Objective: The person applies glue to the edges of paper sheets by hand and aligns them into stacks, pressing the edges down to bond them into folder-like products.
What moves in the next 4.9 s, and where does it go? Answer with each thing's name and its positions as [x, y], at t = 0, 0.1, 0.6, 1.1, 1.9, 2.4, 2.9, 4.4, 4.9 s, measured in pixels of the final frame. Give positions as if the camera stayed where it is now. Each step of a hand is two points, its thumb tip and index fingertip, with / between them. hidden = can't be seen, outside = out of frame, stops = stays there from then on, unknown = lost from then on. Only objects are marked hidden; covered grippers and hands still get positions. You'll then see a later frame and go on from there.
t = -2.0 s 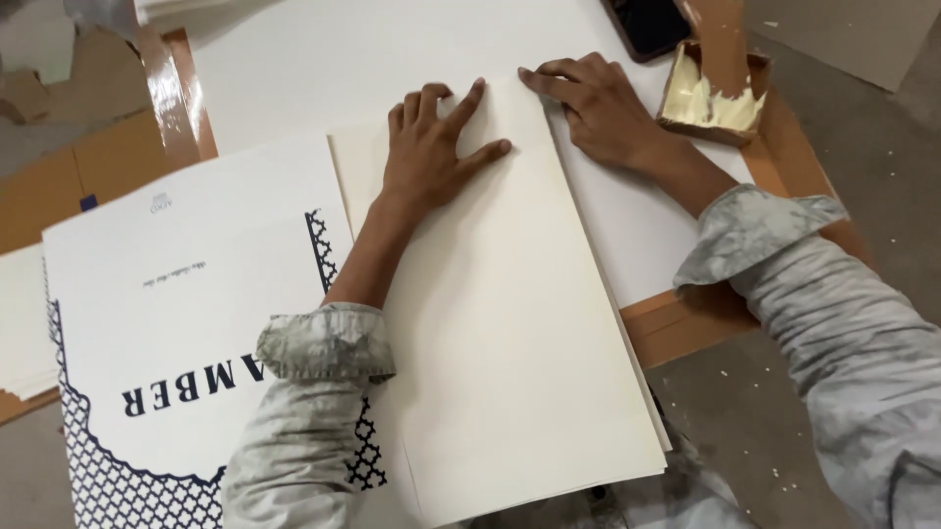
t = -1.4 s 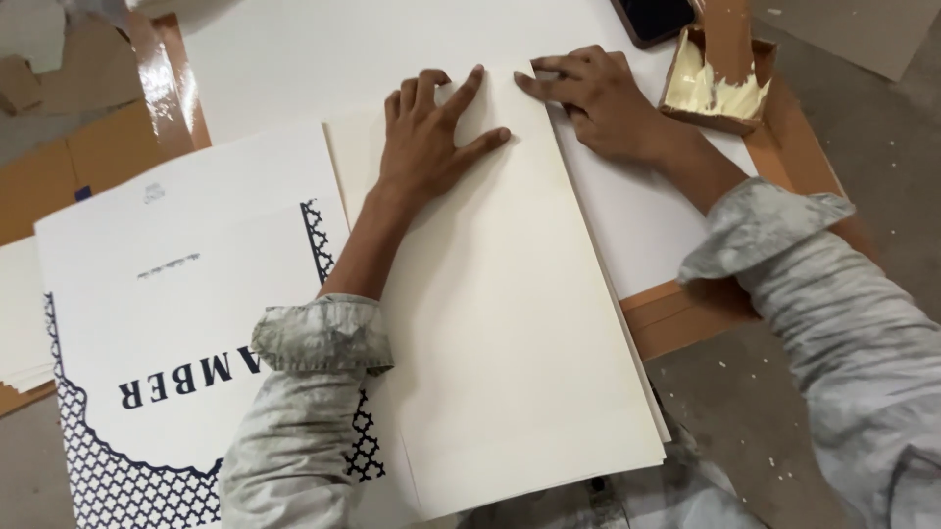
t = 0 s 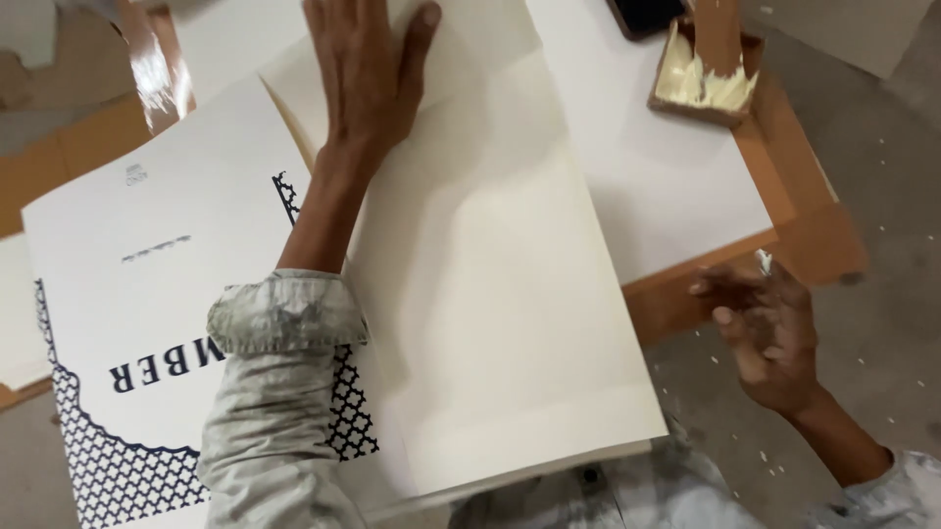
AMBER printed paper sheet: [341, 272] [335, 241] [289, 26] outside stops
right hand: [721, 315]/[752, 264] [722, 304]/[760, 248] [698, 181]/[724, 133] [664, 126]/[673, 103] [681, 125]/[696, 83] [568, 110]/[554, 70] [544, 82]/[516, 54] [623, 264]/[578, 226] [645, 354]/[612, 329]

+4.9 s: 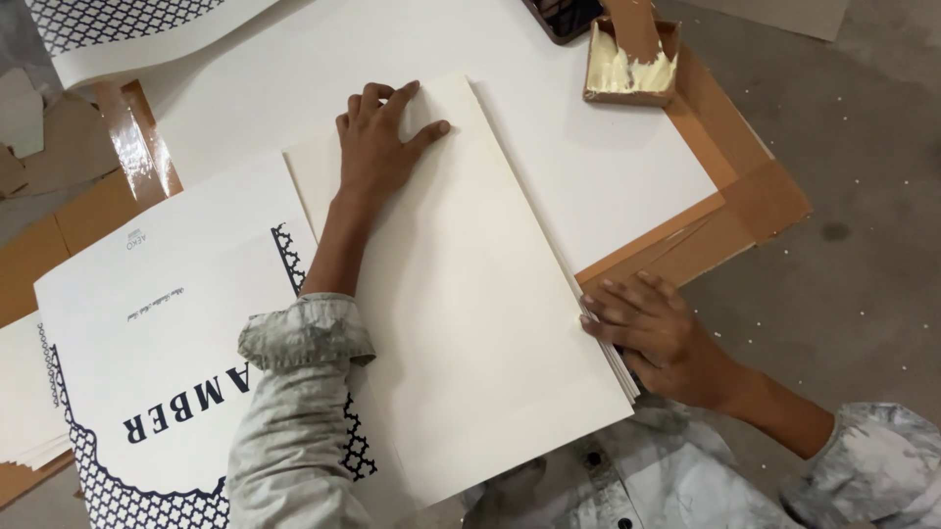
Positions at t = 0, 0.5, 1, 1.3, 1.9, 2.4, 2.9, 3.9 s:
right hand: [618, 340]/[582, 321] [650, 392]/[608, 382] [661, 348]/[633, 321] [519, 148]/[483, 111] [517, 137]/[467, 116] [583, 278]/[549, 258] [499, 96]/[449, 62] [661, 383]/[600, 397]

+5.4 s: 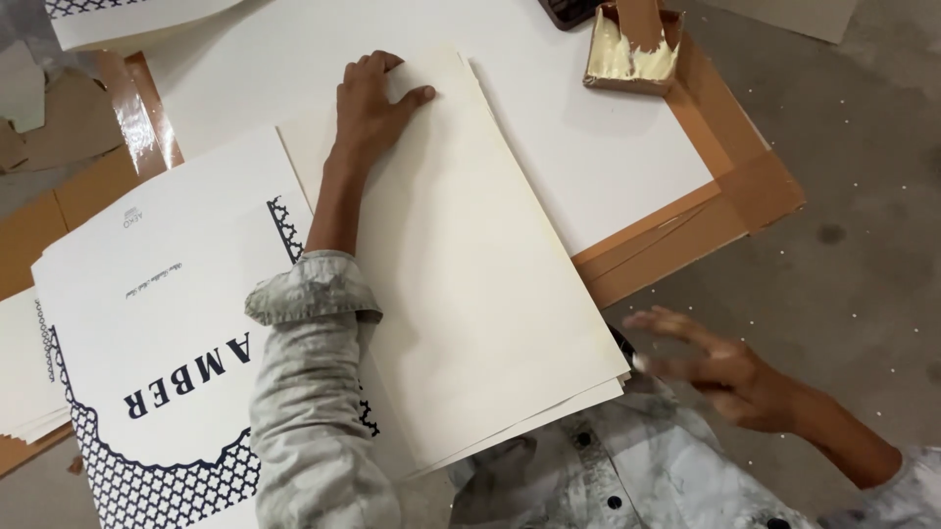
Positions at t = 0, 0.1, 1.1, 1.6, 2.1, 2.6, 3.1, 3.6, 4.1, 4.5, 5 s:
AMBER printed paper sheet: [335, 287] [335, 284] [273, 131] [230, 24] outside stops
right hand: [692, 376]/[630, 368] [685, 356]/[620, 339] [716, 294]/[737, 243] [639, 151]/[655, 90] [608, 79]/[614, 53] [602, 75]/[617, 52] [608, 85]/[624, 49] [542, 72]/[526, 44] [608, 21]/outside [763, 34]/outside outside/[788, 4]

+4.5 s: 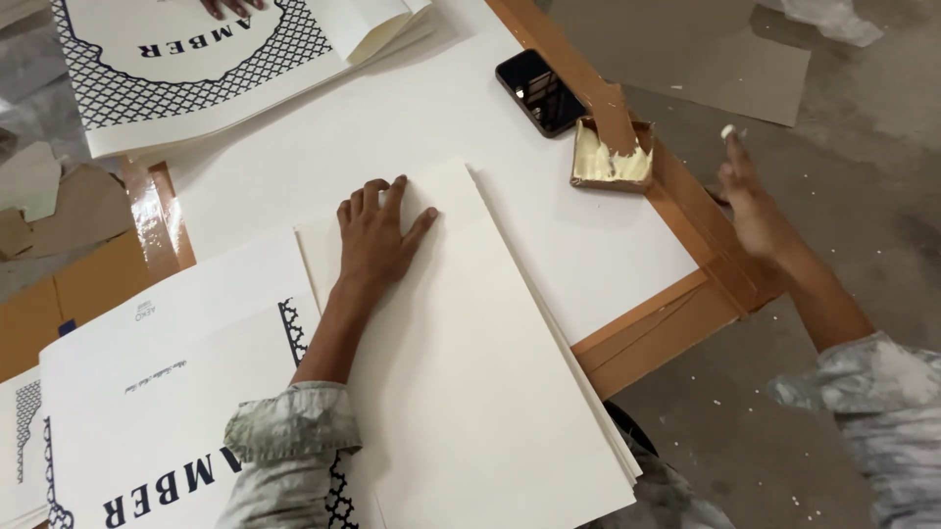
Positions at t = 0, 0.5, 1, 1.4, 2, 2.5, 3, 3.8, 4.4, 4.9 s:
right hand: [727, 167]/[737, 129] [802, 136]/[747, 142] [710, 121]/[657, 145] [710, 164]/[673, 166] [477, 184]/[449, 153] [484, 190]/[455, 167] [511, 219]/[473, 200] [564, 336]/[525, 314] [638, 443]/[585, 431] [682, 484]/[631, 493]

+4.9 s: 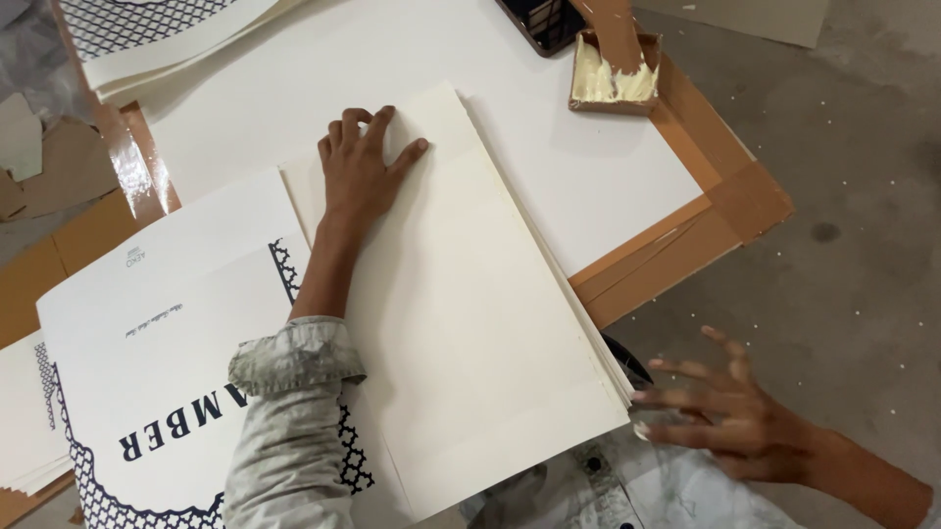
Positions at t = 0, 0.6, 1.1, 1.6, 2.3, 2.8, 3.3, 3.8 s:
right hand: [688, 412]/[638, 420] [481, 118]/[442, 90] [483, 117]/[446, 102] [481, 120]/[453, 101] [513, 166]/[460, 152] [602, 306]/[545, 308] [668, 419]/[620, 428] [482, 123]/[434, 91]

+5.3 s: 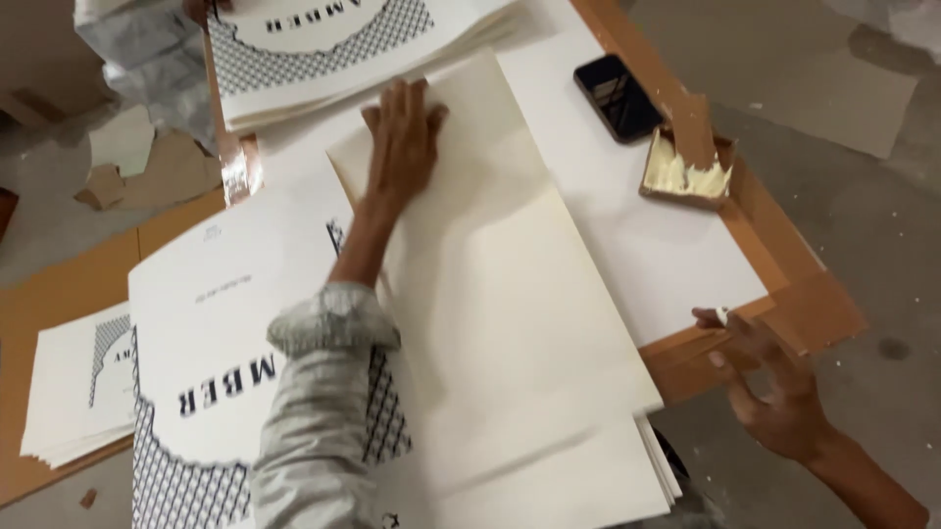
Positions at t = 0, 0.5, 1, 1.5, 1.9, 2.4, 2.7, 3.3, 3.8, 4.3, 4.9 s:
AMBER printed paper sheet: [382, 301] [296, 83] stops
left hand: [443, 106]/[425, 82] [519, 179]/[512, 115] [523, 300]/[525, 272] [527, 280]/[525, 267] [528, 258]/[513, 216] [502, 198]/[474, 160] [503, 200]/[475, 161] [503, 200]/[473, 159] stops
right hand: [717, 358]/[723, 310] [721, 333]/[730, 282] [710, 229]/[717, 187] [676, 197]/[680, 179] [677, 202]/[683, 171] [608, 177]/[592, 158] [539, 169]/[525, 148] [540, 161]/[521, 152] [555, 186]/[529, 172] [577, 232]/[545, 213] [619, 305]/[575, 277]

